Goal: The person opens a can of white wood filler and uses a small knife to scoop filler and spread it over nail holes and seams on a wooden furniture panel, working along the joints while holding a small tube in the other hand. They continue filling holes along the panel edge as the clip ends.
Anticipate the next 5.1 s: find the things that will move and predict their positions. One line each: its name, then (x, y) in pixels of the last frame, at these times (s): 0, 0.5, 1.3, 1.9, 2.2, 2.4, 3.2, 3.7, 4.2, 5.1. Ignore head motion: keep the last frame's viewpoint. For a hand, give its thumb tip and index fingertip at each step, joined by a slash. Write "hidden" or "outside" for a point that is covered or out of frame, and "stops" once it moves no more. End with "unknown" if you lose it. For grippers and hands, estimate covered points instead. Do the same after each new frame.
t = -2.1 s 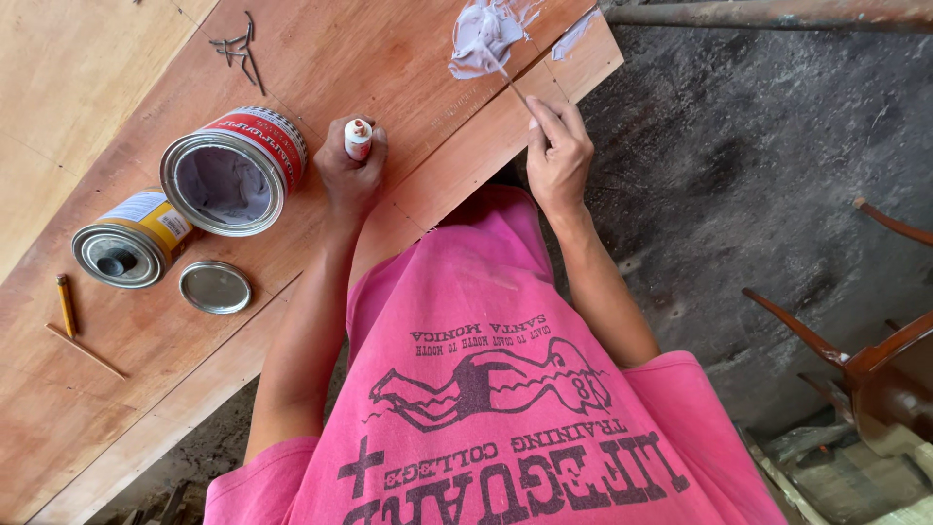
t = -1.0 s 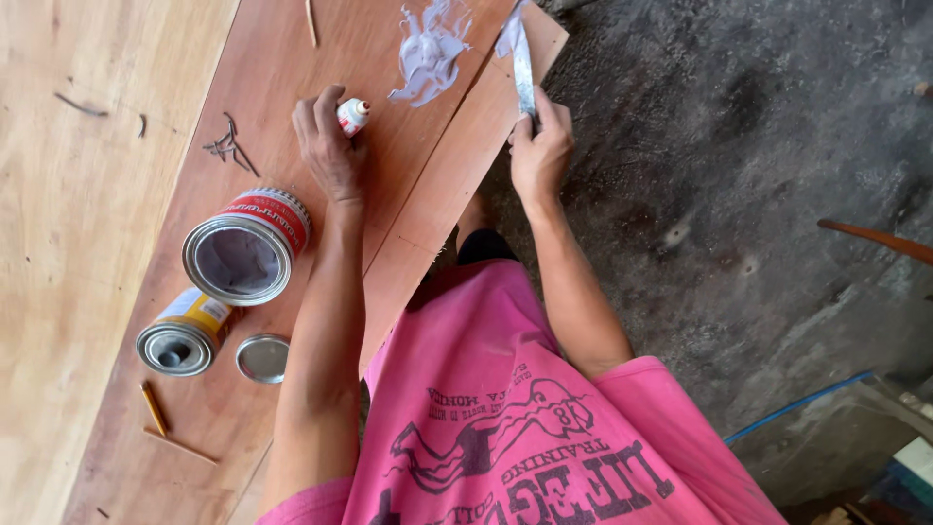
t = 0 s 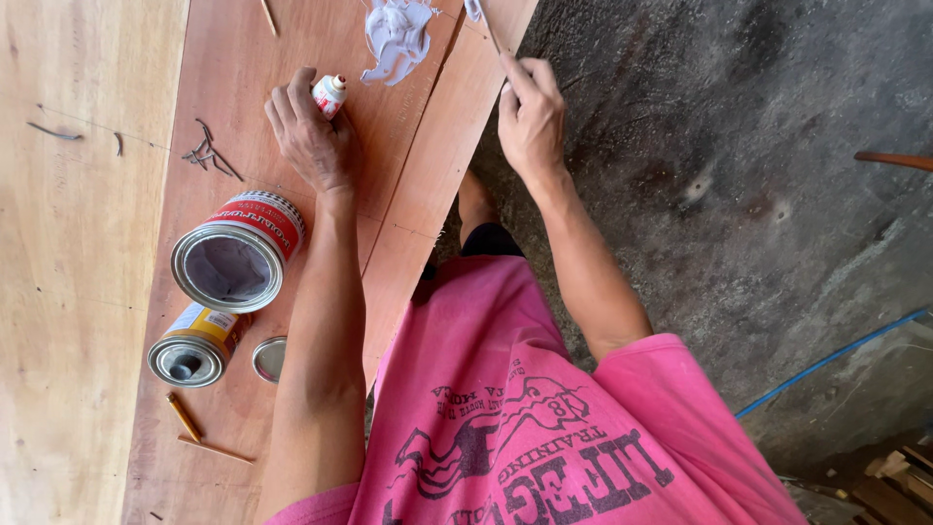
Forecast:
small knife with dark handle: (493, 41) (483, 62) (469, 70) (476, 66) (481, 68) (508, 20) (471, 104) (439, 74) (441, 70) (474, 89)
right hand: (508, 87)/(506, 56) (497, 109)/(497, 79) (481, 125)/(481, 98) (492, 119)/(491, 93) (497, 116)/(496, 91) (520, 76)/(519, 46) (488, 143)/(484, 117) (480, 108)/(466, 79) (473, 100)/(458, 76) (480, 135)/(481, 96)

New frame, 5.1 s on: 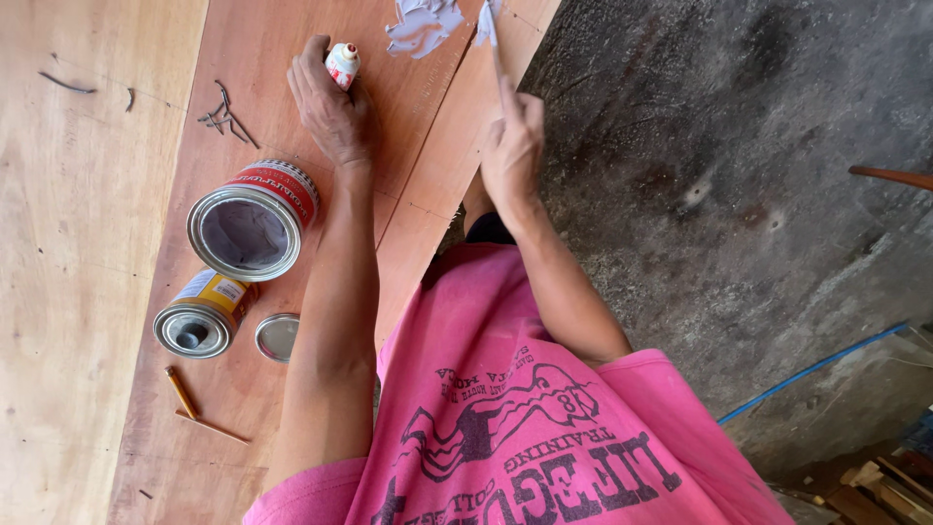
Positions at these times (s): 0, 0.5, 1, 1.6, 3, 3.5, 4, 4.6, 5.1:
small knife with dark handle: (500, 70) (484, 84) (496, 79) (474, 94) (478, 116) (493, 91) (471, 111) (488, 95) (465, 138)
right hand: (502, 118)/(507, 78) (494, 142)/(494, 106) (518, 137)/(510, 105) (485, 152)/(485, 119) (484, 165)/(489, 127) (511, 143)/(506, 108) (483, 166)/(479, 133) (493, 155)/(496, 120) (476, 184)/(478, 150)

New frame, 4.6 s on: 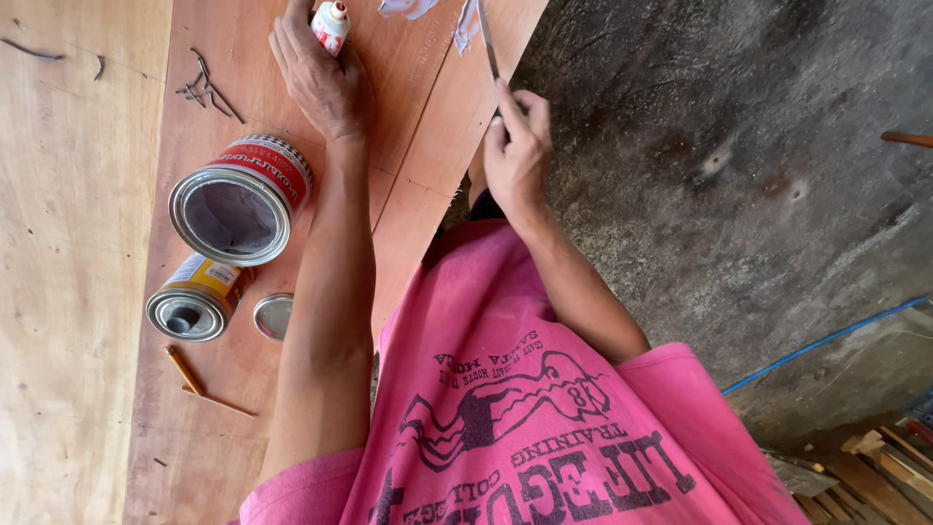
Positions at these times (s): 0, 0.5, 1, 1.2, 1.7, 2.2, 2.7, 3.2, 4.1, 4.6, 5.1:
small knife with dark handle: (491, 58) (467, 107) (493, 50) (492, 89) outside outside (458, 17) (447, 13) outside outside outside
right hand: (498, 126)/(501, 86) (479, 157)/(481, 120) (508, 128)/(503, 94) (520, 120)/(511, 89) (557, 45)/(553, 14) outside (505, 52)/(492, 23) (477, 42)/(465, 14) (541, 2)/outside outside outside

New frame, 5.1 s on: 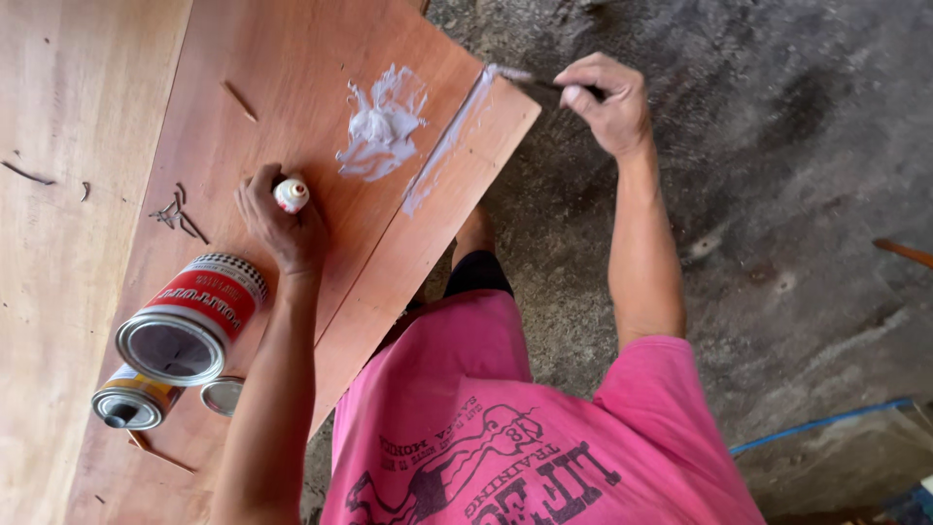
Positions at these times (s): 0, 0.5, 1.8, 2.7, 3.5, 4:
small knife with dark handle: (545, 85) (500, 83) (488, 90) (493, 148) (452, 129) (486, 118)
small white and red tube: (290, 194) (285, 210) (284, 221) (286, 195) stops
left hand: (293, 176)/(276, 167) (288, 183)/(269, 179) (288, 189)/(266, 189) (291, 181)/(269, 166) stops
right hand: (565, 90)/(561, 83) (522, 90)/(521, 75) (502, 91)/(503, 80) (494, 197)/(496, 168) (442, 171)/(456, 143) (478, 179)/(491, 149)

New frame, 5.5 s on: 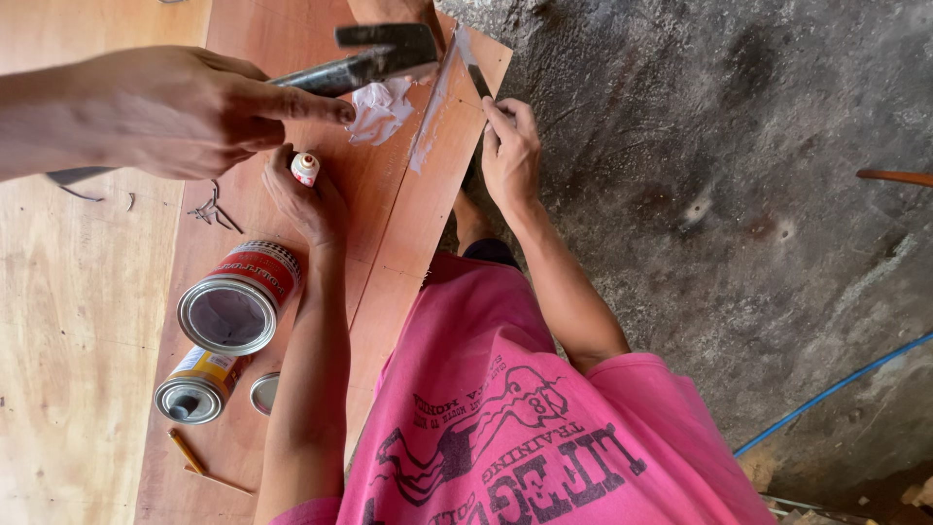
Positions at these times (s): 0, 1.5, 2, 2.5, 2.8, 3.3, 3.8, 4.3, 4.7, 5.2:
small knife with dark handle: (477, 74) (434, 110) (425, 74) (422, 112) outside outside outside outside outside outside
small white and red tube: (305, 169) (316, 218) (306, 179) (269, 76) (202, 96) (215, 107) stops
left hand: (310, 157)/(291, 145) (329, 200)/(317, 196) (310, 157)/(297, 164) (261, 82)/(243, 84) (212, 112)/(156, 89) (221, 109)/(187, 104) stops
right hand: (490, 125)/(487, 100) (479, 123)/(462, 108) (467, 70)/(440, 66) (452, 100)/(427, 96) outside outside outside outside outside outside

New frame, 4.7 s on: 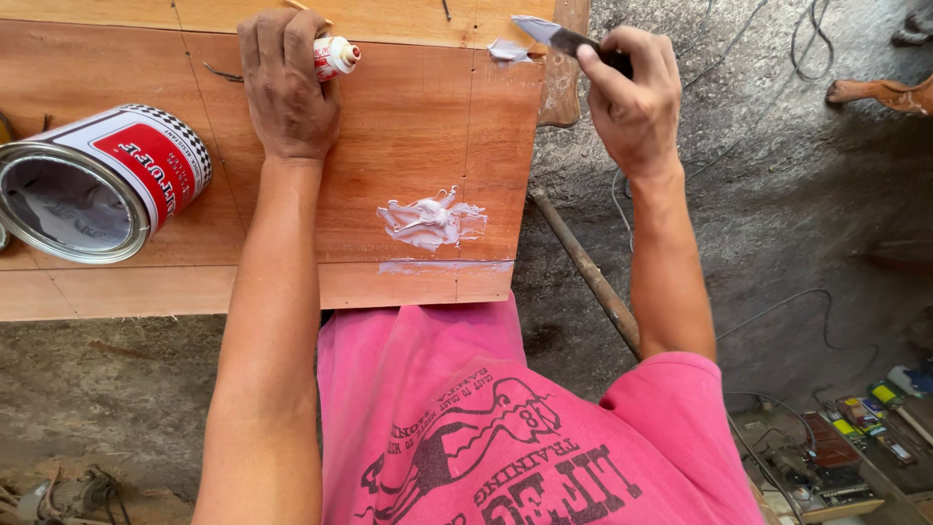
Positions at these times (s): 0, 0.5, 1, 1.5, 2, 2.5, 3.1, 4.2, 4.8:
small knife with dark handle: (566, 39) (519, 99) (570, 62) (574, 61) (559, 82) (555, 44) (542, 95) (425, 269) (557, 110)
right hand: (582, 66)/(577, 60) (547, 120)/(538, 98) (603, 81)/(586, 67) (596, 72)/(584, 60) (579, 96)/(564, 80) (591, 54)/(570, 46) (535, 154)/(546, 115) (428, 294)/(429, 274) (564, 130)/(566, 118)

